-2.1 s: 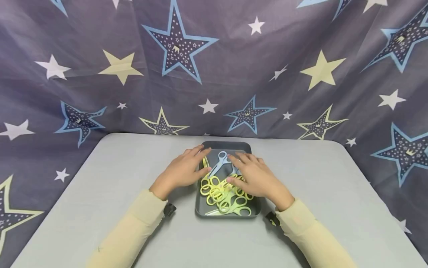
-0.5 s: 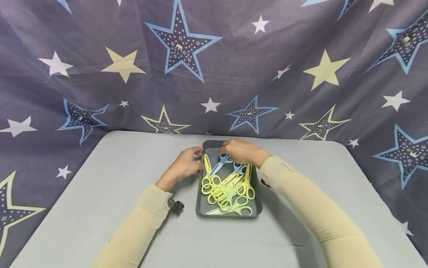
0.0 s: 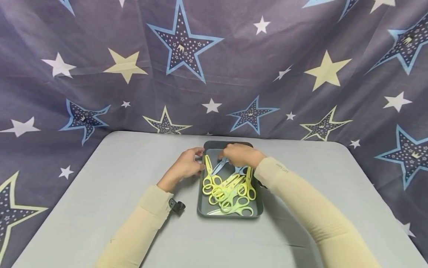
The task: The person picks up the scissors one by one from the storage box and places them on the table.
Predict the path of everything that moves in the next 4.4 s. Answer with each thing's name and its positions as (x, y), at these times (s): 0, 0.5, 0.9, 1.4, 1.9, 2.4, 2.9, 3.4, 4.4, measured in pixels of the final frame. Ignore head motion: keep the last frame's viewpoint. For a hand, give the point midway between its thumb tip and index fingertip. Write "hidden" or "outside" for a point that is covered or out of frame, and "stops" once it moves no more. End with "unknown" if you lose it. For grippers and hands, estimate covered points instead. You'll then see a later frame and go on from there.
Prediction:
light blue scissors: (222, 164) (222, 163) (224, 155) (225, 152) (226, 160) (227, 163) stops
right hand: (219, 161) (220, 163) (223, 156) (225, 155) (225, 164) (228, 165) (223, 170) (227, 169) (224, 171)

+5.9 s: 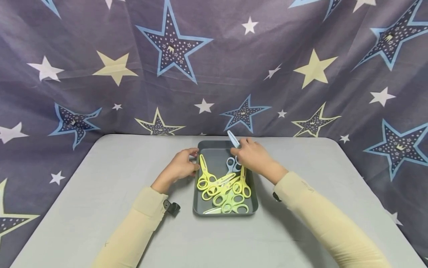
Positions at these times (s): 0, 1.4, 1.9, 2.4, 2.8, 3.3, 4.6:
light blue scissors: (236, 144) (258, 142) (255, 147) (255, 148) stops
right hand: (231, 154) (250, 148) (248, 152) (247, 154) (247, 153) (243, 152) (228, 185)

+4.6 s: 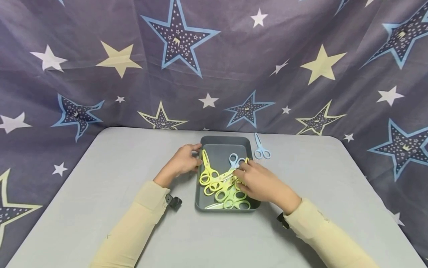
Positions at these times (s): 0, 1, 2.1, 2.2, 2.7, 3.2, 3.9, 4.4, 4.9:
yellow scissors: (243, 177) (240, 174) (239, 170) (235, 169) (233, 168) (232, 168) (233, 171) (234, 171) (238, 166)

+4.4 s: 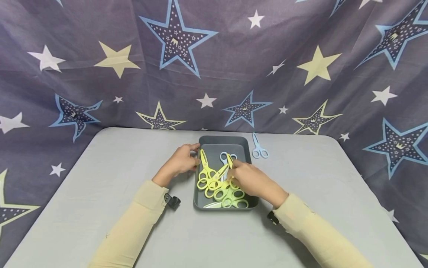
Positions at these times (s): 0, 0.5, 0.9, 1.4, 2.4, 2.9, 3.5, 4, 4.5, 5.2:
yellow scissors: (232, 170) (236, 166) (244, 158) (260, 149) (275, 146) (274, 147) stops
right hand: (224, 180) (228, 173) (236, 163) (253, 155) (266, 151) (265, 151) (264, 151) (265, 146) (257, 148) (236, 169)

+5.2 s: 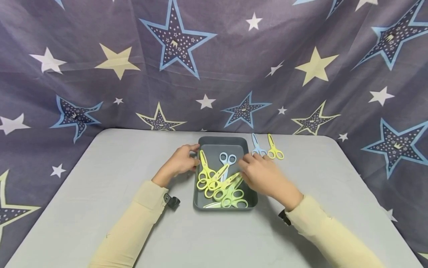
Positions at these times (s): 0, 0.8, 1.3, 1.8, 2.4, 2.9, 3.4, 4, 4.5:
light green scissors: (230, 191) (226, 195) (225, 195) (234, 181) (235, 179) (234, 179) (235, 178) (234, 179) (235, 173)
right hand: (235, 169) (217, 191) (218, 193) (219, 183) (221, 186) (223, 183) (228, 186) (227, 187) (227, 181)

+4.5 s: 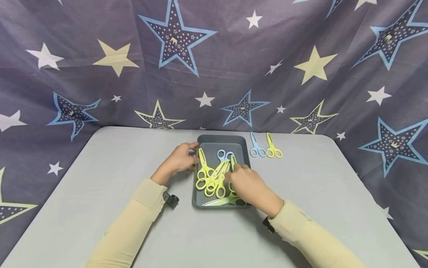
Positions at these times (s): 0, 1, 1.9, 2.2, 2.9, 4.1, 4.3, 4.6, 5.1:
light green scissors: (233, 172) (262, 145) (286, 139) (290, 142) (290, 146) (288, 147) (287, 142) stops
right hand: (226, 179) (251, 154) (275, 145) (279, 148) (279, 151) (278, 149) (276, 147) (269, 145) (250, 148)

